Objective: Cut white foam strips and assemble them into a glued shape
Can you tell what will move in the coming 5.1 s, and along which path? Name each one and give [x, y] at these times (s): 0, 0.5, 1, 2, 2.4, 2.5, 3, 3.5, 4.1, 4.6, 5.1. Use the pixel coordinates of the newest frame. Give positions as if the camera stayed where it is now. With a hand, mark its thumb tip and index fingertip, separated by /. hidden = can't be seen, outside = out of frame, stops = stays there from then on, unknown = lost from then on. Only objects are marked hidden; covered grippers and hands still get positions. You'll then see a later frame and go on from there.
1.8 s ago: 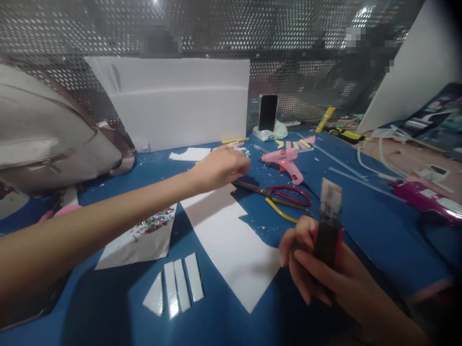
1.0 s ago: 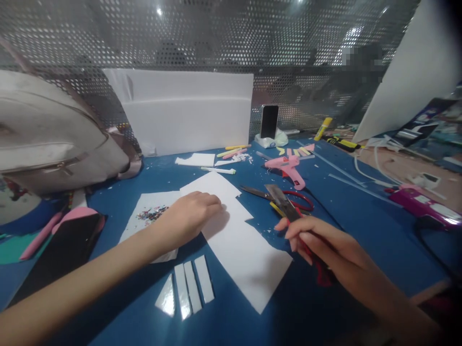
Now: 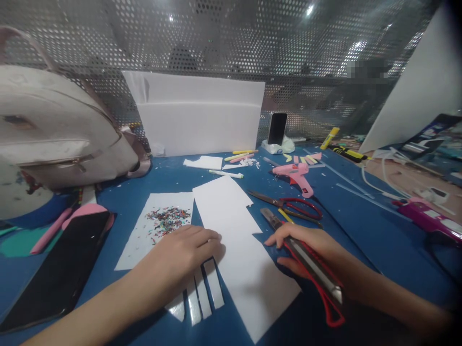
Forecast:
red utility knife: [307, 261] [292, 211] [283, 207] [286, 235] [300, 248] [309, 256] [346, 260] [310, 327] [364, 218] [260, 172] [260, 173]
left hand: [209, 254]/[224, 254] [225, 277]/[252, 253] [233, 278]/[259, 252] [222, 269]/[234, 223] [223, 269]/[235, 223] [222, 268]/[236, 222] [247, 230]/[241, 218] [256, 224]/[256, 219] [244, 233]/[245, 228] [241, 260]/[239, 236] [236, 255]/[239, 237]
right hand: [282, 254]/[282, 250] [267, 208]/[263, 209] [258, 205]/[253, 208] [261, 227]/[266, 231] [269, 234]/[276, 239] [275, 239]/[282, 245] [299, 246]/[289, 240] [285, 306]/[260, 284] [303, 211]/[303, 215] [244, 180]/[252, 175] [246, 179]/[255, 180]

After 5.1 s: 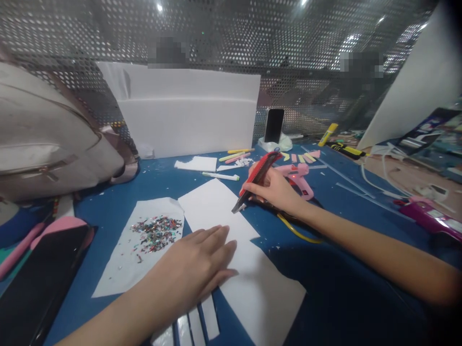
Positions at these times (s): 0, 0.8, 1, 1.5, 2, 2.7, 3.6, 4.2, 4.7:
red utility knife: [257, 177] [256, 177] [258, 178] [259, 182] [257, 180] [272, 174] [266, 188] [262, 198] [262, 198]
left hand: [232, 273]/[236, 249] [228, 273]/[232, 250] [226, 273]/[232, 251] [228, 276]/[232, 249] [230, 278]/[233, 248] [227, 274]/[234, 251] [200, 250]/[229, 235] [210, 255]/[231, 236] [207, 256]/[230, 238]
right hand: [242, 185]/[253, 185] [244, 188]/[253, 186] [244, 191]/[253, 191] [249, 194]/[256, 192] [249, 192]/[259, 190] [263, 186]/[263, 188] [252, 209]/[241, 197] [247, 205]/[242, 203] [253, 233]/[244, 216]

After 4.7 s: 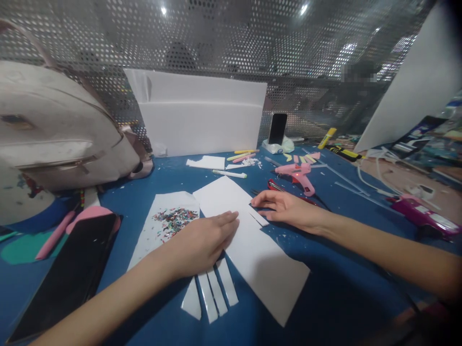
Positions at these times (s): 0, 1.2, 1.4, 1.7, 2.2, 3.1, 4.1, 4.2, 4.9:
white foam strip: [259, 218] [260, 215] [255, 206] [261, 207] [250, 220] [229, 281] [234, 270] stops
left hand: [225, 239]/[243, 225] [210, 248]/[242, 223] [210, 251]/[241, 222] [224, 241]/[244, 221] [247, 227]/[246, 231] [213, 256]/[231, 267] [215, 246]/[220, 256] [213, 243]/[220, 252] [215, 246]/[223, 253]
right hand: [265, 220]/[256, 207] [267, 222]/[259, 216] [269, 210]/[261, 207] [270, 206]/[262, 198] [262, 220]/[255, 210] [246, 258]/[246, 259] [254, 309]/[254, 303] [255, 320]/[257, 314] [252, 301]/[256, 299]

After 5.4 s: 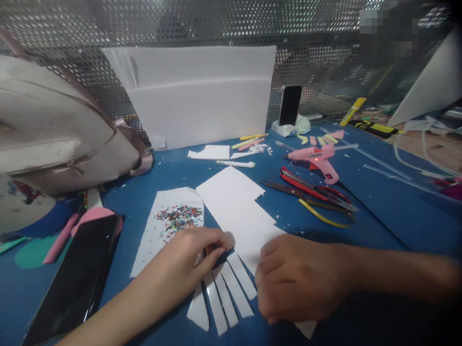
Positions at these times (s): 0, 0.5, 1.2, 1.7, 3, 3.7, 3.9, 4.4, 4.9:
red utility knife: [315, 188] [315, 188] [315, 188] [315, 188] [315, 188] [303, 185] [310, 179] [315, 261] [302, 262]
left hand: [220, 249]/[231, 254] [223, 249]/[232, 256] [221, 248]/[232, 256] [214, 249]/[225, 258] [207, 244]/[219, 251] [224, 262]/[239, 268] [213, 276]/[236, 280] [208, 321]/[247, 297] [216, 319]/[244, 300]
right hand: [269, 323]/[272, 318] [266, 324]/[270, 315] [261, 170]/[259, 172] [259, 155]/[246, 153] [285, 175]/[290, 177] [310, 191]/[309, 187] [315, 199]/[319, 186] [299, 318]/[278, 280] [293, 327]/[270, 290]

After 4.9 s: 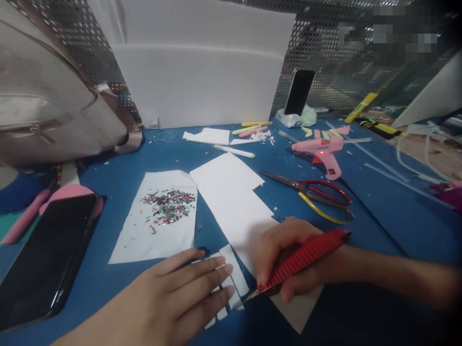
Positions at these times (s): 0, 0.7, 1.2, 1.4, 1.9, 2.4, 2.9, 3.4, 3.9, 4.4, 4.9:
red utility knife: [303, 259] [306, 259] [312, 265] [309, 263] [310, 258] [310, 256] [309, 254] [309, 266] [307, 266] [310, 274] [316, 260]
left hand: [203, 313]/[234, 293] [202, 319]/[234, 293] [203, 311]/[234, 291] [204, 308]/[234, 294] [208, 300]/[235, 291] [204, 304]/[235, 295] [203, 311]/[236, 292] [206, 320]/[233, 298] [208, 314]/[234, 295] [204, 312]/[236, 295] [203, 317]/[236, 295]
right hand: [290, 329]/[265, 286] [290, 323]/[266, 285] [306, 338]/[276, 298] [304, 331]/[278, 293] [301, 315]/[284, 287] [308, 321]/[286, 286] [306, 308]/[286, 277] [294, 321]/[277, 287] [292, 317]/[276, 286] [296, 334]/[276, 299] [306, 308]/[290, 279]

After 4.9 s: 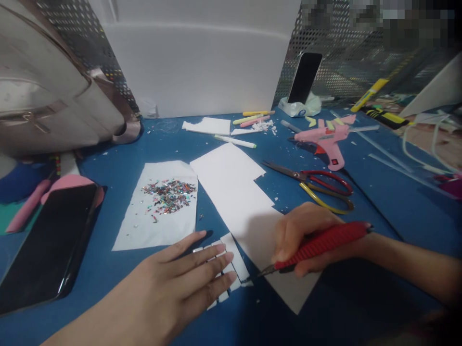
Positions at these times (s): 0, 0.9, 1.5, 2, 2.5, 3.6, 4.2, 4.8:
red utility knife: [318, 246] [334, 228] [377, 242] [381, 255] [355, 250] stops
left hand: [205, 298]/[237, 279] [263, 292]/[258, 293] [271, 286]/[265, 301] [267, 243]/[262, 250] [275, 123]/[272, 116] [258, 134]/[256, 129] unknown
right hand: [305, 291]/[290, 265] [323, 260]/[303, 244] [360, 281]/[338, 260] [364, 307]/[342, 277] [342, 296]/[322, 268] [336, 291]/[319, 267] [340, 299]/[319, 269] [344, 298]/[324, 269]

